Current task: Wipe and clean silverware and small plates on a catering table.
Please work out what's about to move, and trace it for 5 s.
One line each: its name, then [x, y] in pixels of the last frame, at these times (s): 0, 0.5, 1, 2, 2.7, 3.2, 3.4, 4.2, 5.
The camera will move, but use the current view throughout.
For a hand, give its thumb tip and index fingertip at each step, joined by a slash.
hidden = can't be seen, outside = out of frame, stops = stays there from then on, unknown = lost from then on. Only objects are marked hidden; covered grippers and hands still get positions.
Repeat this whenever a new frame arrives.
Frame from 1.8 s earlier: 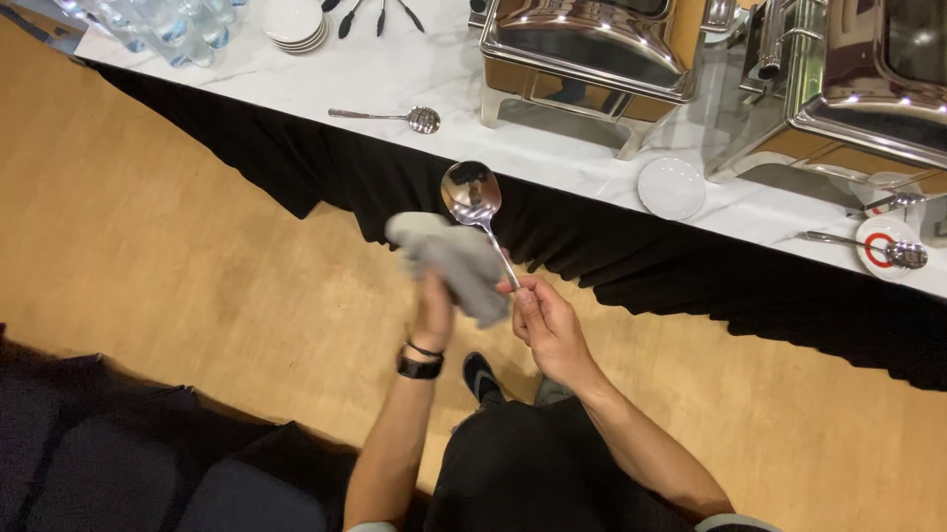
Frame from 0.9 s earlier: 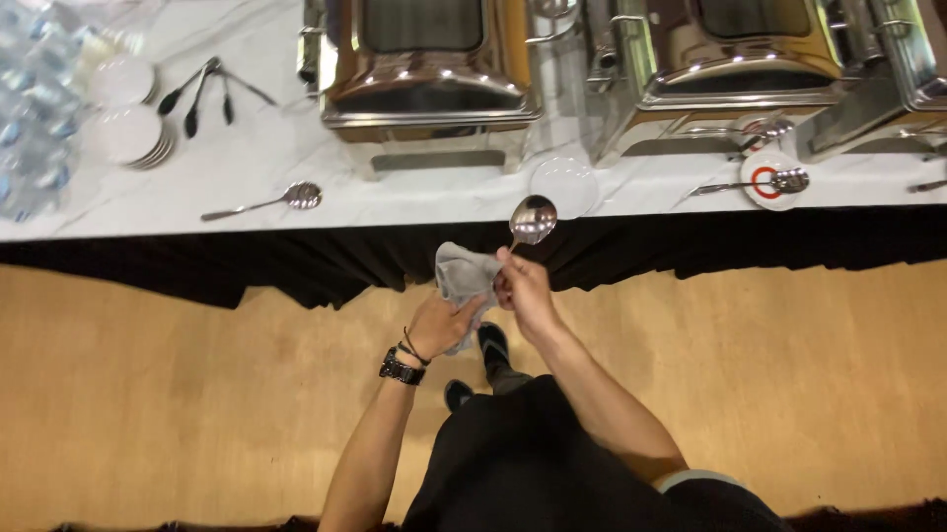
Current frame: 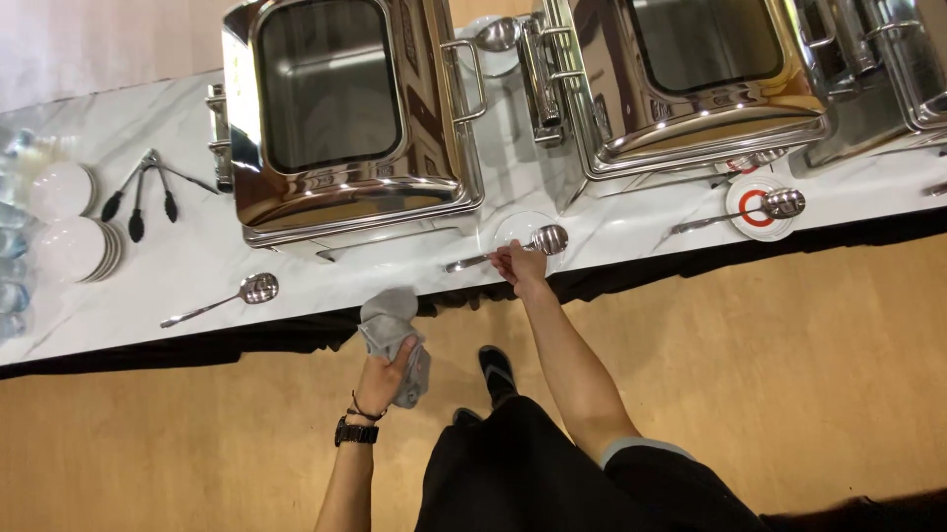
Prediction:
gray cloth: [394, 337] [412, 329] [372, 319] [163, 363] [459, 322] [676, 484] [727, 523] [615, 486] outside
steel serving spoon: [511, 251] [507, 253] [504, 250] [447, 255] [447, 255] [447, 255] [447, 255] hidden hidden
steel serving spoon: [225, 301] [225, 301] [225, 301] [241, 274] [436, 436] outside outside outside outside
left hand: [412, 341]/[416, 344] [431, 330]/[434, 337] [388, 320]/[392, 322] [168, 350]/[187, 347] [470, 345]/[481, 341] outside/[695, 505] outside [631, 465]/[664, 489] outside
right hand: [513, 238]/[499, 250] [507, 247]/[499, 263] [462, 263]/[457, 282] [266, 276]/[263, 268] [452, 431]/[447, 424] outside outside outside outside

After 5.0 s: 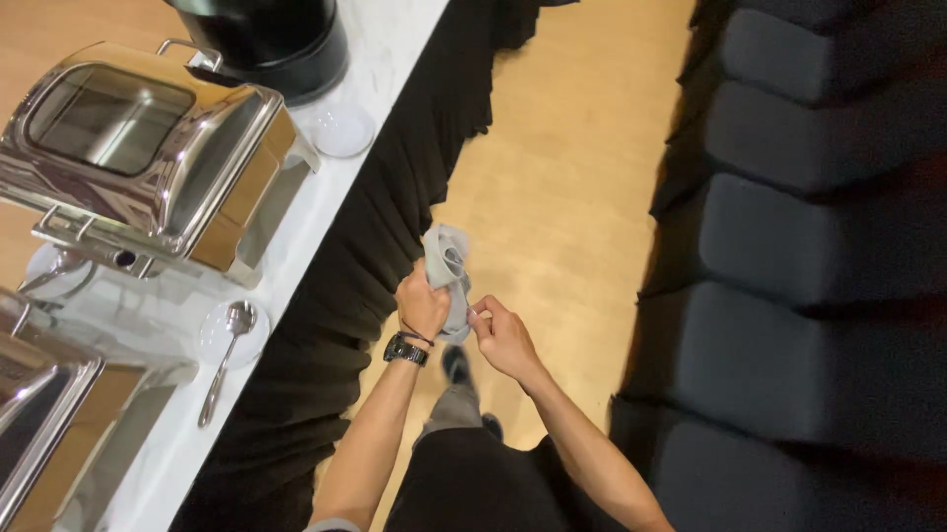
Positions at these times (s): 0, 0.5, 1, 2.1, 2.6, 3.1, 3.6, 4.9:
gray cloth: [447, 273] [487, 130] [462, 68] [486, 108] [507, 118] [507, 73] [523, 51] [480, 194]
steel serving spoon: [469, 307] [508, 115] [500, 16] outside outside outside outside outside
left hand: [441, 278]/[438, 265] [480, 144]/[468, 122] [459, 79]/[435, 53] [488, 116]/[488, 120] [497, 107]/[482, 122] [515, 74]/[499, 73] [515, 42]/[509, 51] [468, 194]/[483, 203]
right hand: [474, 318]/[475, 319] [511, 176]/[515, 179] [488, 117]/[488, 120] [533, 50]/[535, 53] [535, 34]/[537, 44] [533, 36]/[532, 36] [545, 39]/[546, 37] [449, 82]/[451, 87]

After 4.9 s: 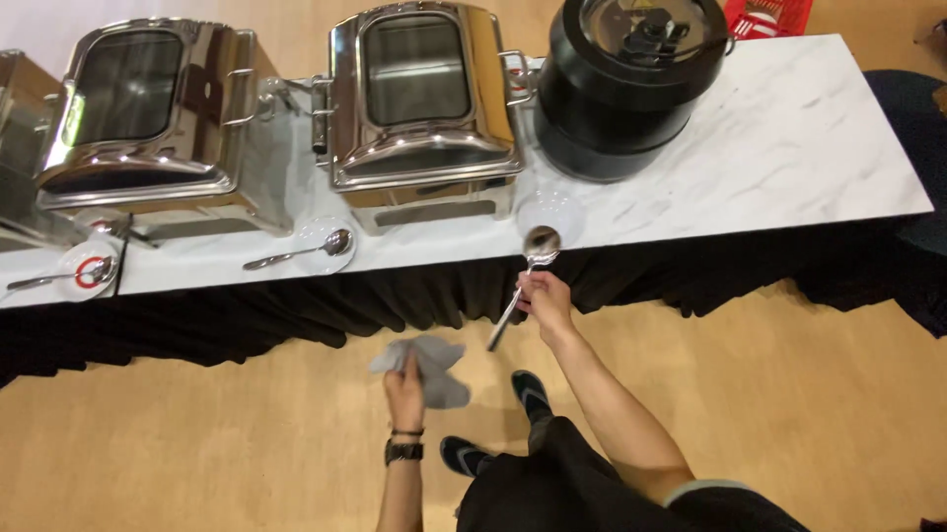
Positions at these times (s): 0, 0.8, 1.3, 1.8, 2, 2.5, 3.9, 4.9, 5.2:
gray cloth: [425, 369] [484, 323] [489, 325] [445, 372] [409, 413] outside outside outside outside
steel serving spoon: [524, 281] [551, 226] [578, 238] [578, 238] [578, 238] hidden hidden hidden hidden
left hand: [413, 360]/[420, 377] [472, 314]/[480, 326] [476, 313]/[483, 316] [431, 362]/[435, 360] [387, 402]/[391, 395] outside/[222, 526] outside outside outside
right hand: [519, 277]/[520, 281] [537, 248]/[531, 249] [540, 253]/[548, 256] [503, 293]/[507, 283] [449, 323]/[443, 312] [279, 439]/[271, 435] outside outside outside

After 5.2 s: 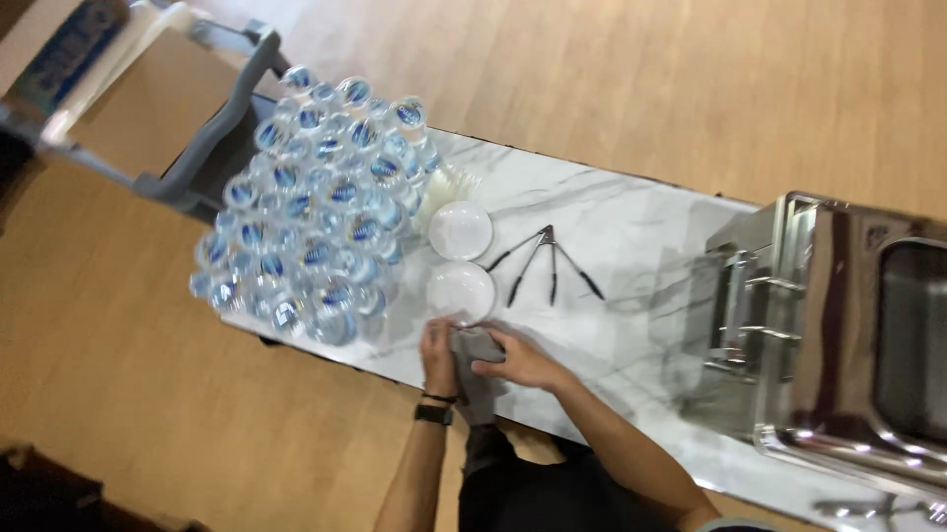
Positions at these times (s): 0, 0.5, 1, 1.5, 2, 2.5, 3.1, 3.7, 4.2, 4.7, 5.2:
gray cloth: [476, 369] [480, 345] [451, 338] [471, 356] [540, 376] [557, 405] [581, 428] [595, 437] [513, 505] outside [452, 507]
small white plate: hidden [446, 285] [446, 286] [460, 311] [553, 350] [564, 369] [579, 366] [591, 370] stops
small white plate: hidden [438, 273] [437, 277] [457, 306] [553, 354] [573, 381] [571, 380] [522, 408] [535, 486] [414, 526] [441, 428]
left hand: [444, 322]/[453, 326] [440, 291]/[419, 275] [435, 296]/[417, 278] [447, 316]/[429, 306] [530, 350]/[528, 356] [531, 356]/[536, 368] [556, 359]/[534, 348] [475, 373]/[487, 373] [500, 422]/[522, 414] [405, 462]/[434, 451] [430, 388]/[448, 384]
right hand: [473, 362]/[476, 339] [485, 317]/[492, 312] [449, 319]/[468, 305] [473, 341]/[485, 336] [551, 372]/[560, 355] [555, 403]/[561, 387] [590, 401]/[592, 393] [622, 422]/[635, 420] [528, 516]/[535, 493] outside/[450, 511] [475, 482]/[475, 483]

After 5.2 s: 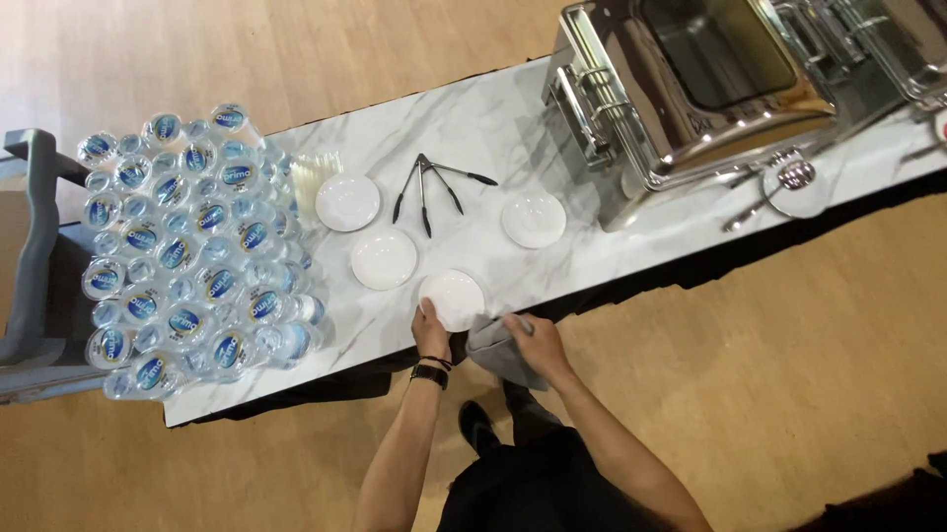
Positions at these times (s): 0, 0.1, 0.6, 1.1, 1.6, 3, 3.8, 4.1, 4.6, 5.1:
gray cloth: [503, 352] [510, 342] [517, 260] [536, 249] [520, 257] [542, 272] [545, 260] [544, 261] [541, 253] [542, 246]
small white plate: [451, 300] [459, 283] [452, 221] stops
black-tipped metal tongs: [444, 185] [444, 185] [444, 185] [443, 175] [458, 181] [517, 197] [524, 191] [530, 200] [529, 181] [529, 181]
black-tipped metal tongs: [423, 188] [423, 188] [423, 188] [423, 188] [423, 188] [423, 188] [423, 188] [423, 188] [423, 188] [433, 168]
left hand: [424, 298]/[436, 292] [437, 291]/[438, 284] [456, 214]/[426, 202] [432, 174]/[425, 140] [443, 182]/[425, 183] [510, 218]/[493, 206] [513, 221]/[501, 206] [513, 227]/[504, 211] [492, 208]/[481, 194] [437, 187]/[432, 171]
right hand: [504, 317]/[506, 326] [516, 303]/[513, 317] [527, 227]/[523, 237] [544, 218]/[540, 229] [518, 225]/[512, 223] [535, 248]/[530, 224] [540, 228]/[537, 217] [538, 227]/[534, 219] [538, 218]/[529, 212] [540, 210]/[527, 211]

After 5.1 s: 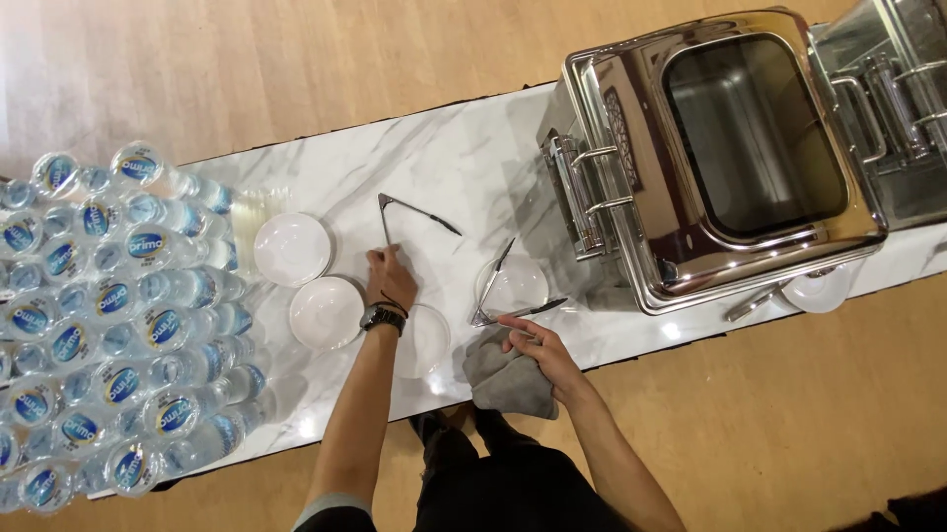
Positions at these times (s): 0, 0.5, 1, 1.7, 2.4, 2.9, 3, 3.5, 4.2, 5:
gray cloth: [507, 375] [489, 385] [450, 413] [455, 442] [494, 357] [492, 357] [492, 360] [503, 420] outside outside
small white plate: [512, 288] [512, 288] [512, 288] [512, 288] [512, 288] [501, 287] [503, 295] [521, 372] outside outside
small white plate: [414, 341] [414, 341] [414, 341] [414, 341] [414, 341] [403, 320] [403, 320] [402, 335] [526, 409] [845, 454]
black-tipped metal tongs: [509, 294] [509, 294] [509, 294] [509, 294] [509, 294] [497, 295] [499, 302] [513, 382] outside outside
black-tipped metal tongs: [402, 226] [375, 233] [383, 386] [398, 363] [398, 341] [398, 329] [400, 329] [398, 355] [529, 446] [883, 495]
left hand: [399, 269]/[396, 246] [396, 267]/[394, 250] [374, 377]/[381, 397] [428, 359]/[408, 347] [419, 353]/[378, 311] [371, 322]/[367, 322] [370, 325]/[366, 323] [367, 339]/[362, 336] [486, 383]/[480, 374] [798, 419]/[787, 407]
right hand: [509, 335]/[496, 322] [489, 341]/[472, 335] [405, 397]/[405, 356] [430, 409]/[431, 380] [513, 305]/[521, 303] [514, 309]/[536, 297] [518, 318]/[539, 305] [534, 387]/[556, 368] outside/[654, 530] outside

